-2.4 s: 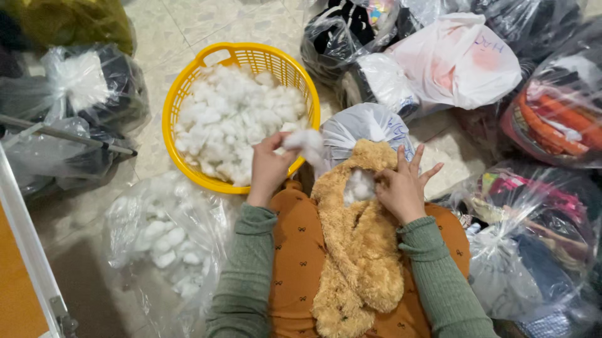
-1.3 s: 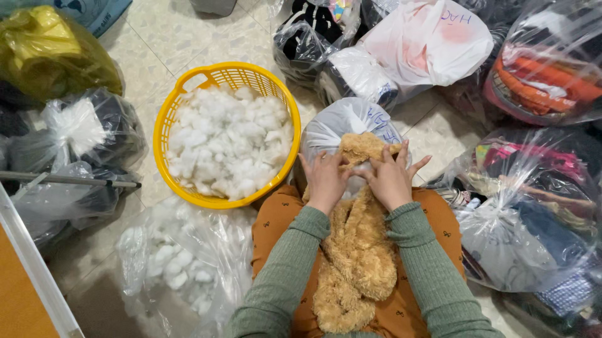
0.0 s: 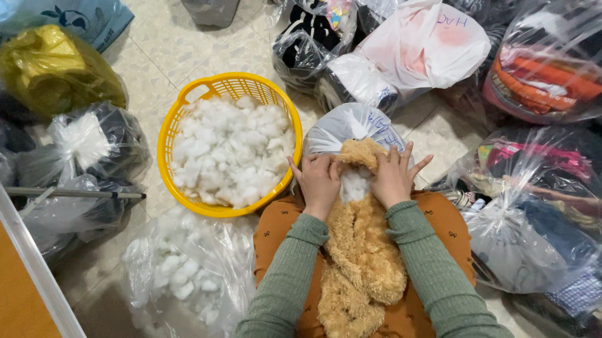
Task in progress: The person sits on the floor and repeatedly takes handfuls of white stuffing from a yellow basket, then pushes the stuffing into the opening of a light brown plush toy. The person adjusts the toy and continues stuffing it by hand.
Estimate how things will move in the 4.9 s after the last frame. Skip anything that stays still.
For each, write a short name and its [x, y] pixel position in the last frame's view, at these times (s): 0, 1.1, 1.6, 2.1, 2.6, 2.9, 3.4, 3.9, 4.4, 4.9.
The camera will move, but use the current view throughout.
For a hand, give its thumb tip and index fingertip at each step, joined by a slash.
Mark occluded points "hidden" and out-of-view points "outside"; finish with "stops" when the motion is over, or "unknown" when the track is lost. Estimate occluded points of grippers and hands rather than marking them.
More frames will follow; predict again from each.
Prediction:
light brown plush toy: [360, 237] [354, 232] [353, 224] [351, 222] [352, 233] [353, 233] [356, 232] [361, 235] [368, 237] [366, 237]
handful of white stuffing: hidden hidden hidden [259, 141] [237, 129] [227, 137] [338, 167] [364, 178] [360, 173] [361, 174]
left hand: [336, 164]/[336, 163] [300, 142]/[287, 133] [273, 153]/[278, 135] [269, 150]/[272, 150] [244, 146]/[239, 136] [233, 141]/[227, 138] [317, 173]/[323, 161] [361, 179]/[362, 171] [366, 173]/[337, 139] [358, 189]/[336, 149]
right hand: [374, 181]/[379, 155] [372, 176]/[363, 161] [370, 176]/[362, 162] [370, 177]/[363, 164] [369, 180]/[362, 163] [370, 181]/[362, 161] [369, 181]/[367, 154] stops

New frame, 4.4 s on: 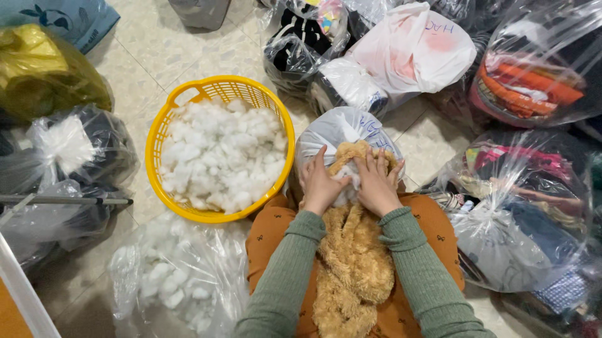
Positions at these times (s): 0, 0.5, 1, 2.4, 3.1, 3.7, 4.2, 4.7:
left hand: [352, 179]/[325, 145] [345, 194]/[324, 154] [323, 186]/[316, 159] [322, 170]/[318, 175] [324, 172]/[318, 175] [328, 178]/[305, 153] [343, 177]/[307, 149] [343, 182]/[311, 151]
right hand: [360, 186]/[357, 158] [357, 189]/[355, 159] [359, 188]/[352, 161] [340, 191]/[346, 174] [358, 190]/[352, 180] [355, 185]/[350, 165] stops

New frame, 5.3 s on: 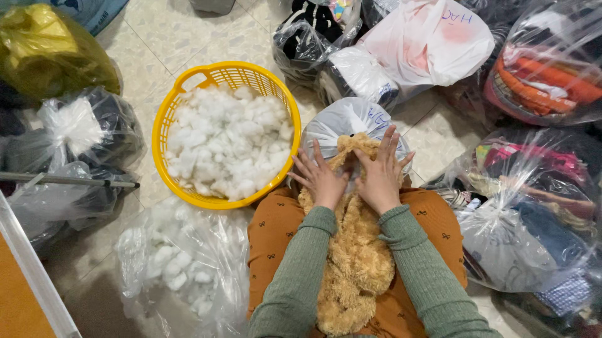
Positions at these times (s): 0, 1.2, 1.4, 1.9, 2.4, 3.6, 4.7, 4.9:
light brown plush toy: [356, 235] [351, 228] [350, 225] [351, 223] [350, 228] [359, 236] [357, 239] [363, 260]
handful of white stuffing: hidden hidden [242, 170] [245, 162] [256, 130] [358, 175] hidden hidden
left hand: [350, 173]/[311, 140] [260, 166]/[238, 149] [263, 178]/[229, 164] [240, 172]/[237, 166] [242, 140]/[239, 131] [346, 164]/[344, 150] [312, 179]/[315, 165] [315, 192]/[320, 179]
right hand: [359, 181]/[356, 151] [359, 179]/[359, 152] [358, 177]/[359, 150] [357, 178]/[357, 150] [368, 178]/[358, 155] [373, 181]/[368, 153] [360, 194]/[342, 167] [357, 205]/[343, 181]

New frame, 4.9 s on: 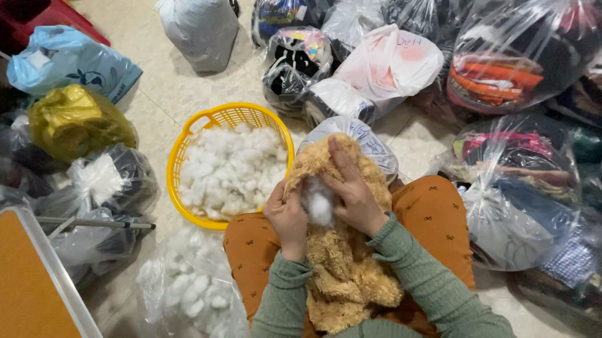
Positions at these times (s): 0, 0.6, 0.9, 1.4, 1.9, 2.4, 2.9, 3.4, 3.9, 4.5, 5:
light brown plush toy: [340, 233] [351, 236] [351, 237] [346, 220] [349, 228] [347, 226] [345, 221] [344, 221] [342, 221] [343, 217] [339, 213]
left hand: [293, 185]/[297, 174] [328, 219]/[330, 200] [356, 253]/[366, 237] [365, 193]/[364, 183] [340, 224]/[342, 214] [326, 225]/[323, 200] [326, 225]/[322, 198] [328, 225]/[321, 196] [336, 217]/[328, 200] [340, 222]/[338, 209] [337, 219]/[335, 197]
right hand: [330, 191]/[310, 169] [387, 228]/[364, 198] [385, 232]/[365, 197] [363, 252]/[338, 230] [374, 216]/[359, 193] [372, 217]/[359, 208] [366, 208]/[353, 192] [351, 215]/[341, 207] [364, 221]/[350, 196] [357, 223]/[353, 199] [352, 221]/[347, 198]

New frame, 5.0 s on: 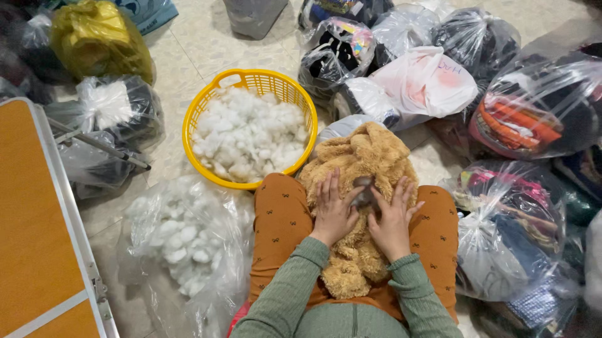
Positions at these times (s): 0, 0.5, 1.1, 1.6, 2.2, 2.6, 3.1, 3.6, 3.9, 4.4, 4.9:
light brown plush toy: [359, 202] [359, 204] [361, 206] [363, 208] [365, 209] [366, 210] [363, 208] [356, 202] [359, 199] [361, 191] [362, 184]
yellow basket of stuffing: [250, 129] [250, 129] [250, 129] [250, 129] [250, 129] [250, 129] [250, 129] [250, 129] [250, 127] [248, 129] [244, 117]
left hand: [355, 207]/[361, 186] [353, 210]/[357, 186] [358, 204]/[348, 201] [351, 204]/[354, 195] [359, 202]/[351, 195] [365, 200]/[365, 196] [360, 216]/[360, 208] [301, 168]/[301, 159] [259, 177]/[252, 166] [249, 178]/[240, 186] [236, 164]/[234, 164]
right hand: [369, 213]/[371, 190] [369, 213]/[371, 191] [375, 209]/[380, 189] [385, 207]/[392, 196] [379, 201]/[394, 192] [381, 217]/[389, 185] [377, 214]/[382, 186] [373, 210]/[384, 182] [373, 210]/[385, 182] [373, 206]/[383, 179] [380, 208]/[388, 177]

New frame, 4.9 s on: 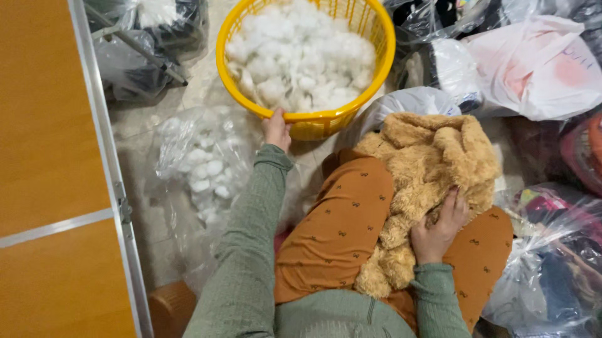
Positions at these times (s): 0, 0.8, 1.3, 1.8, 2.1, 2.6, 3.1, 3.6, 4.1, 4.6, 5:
light brown plush toy: [421, 188] [423, 208] [423, 208] [423, 208] [423, 208] [412, 213] [414, 211] [420, 203] [422, 205] [421, 208] [420, 218]
yellow basket of stuffing: [305, 54] [225, 164] [230, 162] [225, 162] [219, 168] [212, 172] stops
left hand: [280, 109]/[278, 108] [193, 227]/[188, 225] [252, 216]/[230, 192] [255, 216]/[232, 192] [256, 206]/[240, 178] [313, 190]/[299, 161] [401, 197]/[419, 163] [424, 209]/[436, 197] [418, 217]/[419, 201] [412, 206]/[417, 197] [431, 190]/[448, 168]
right hand: [427, 217]/[455, 190] [256, 239]/[282, 234] [266, 235]/[283, 229] [264, 234]/[264, 218] [353, 227]/[349, 213] [422, 218]/[454, 210] [434, 218]/[440, 202] [439, 221]/[461, 197] [443, 214]/[463, 199] [438, 214]/[451, 203] [442, 217]/[460, 199]

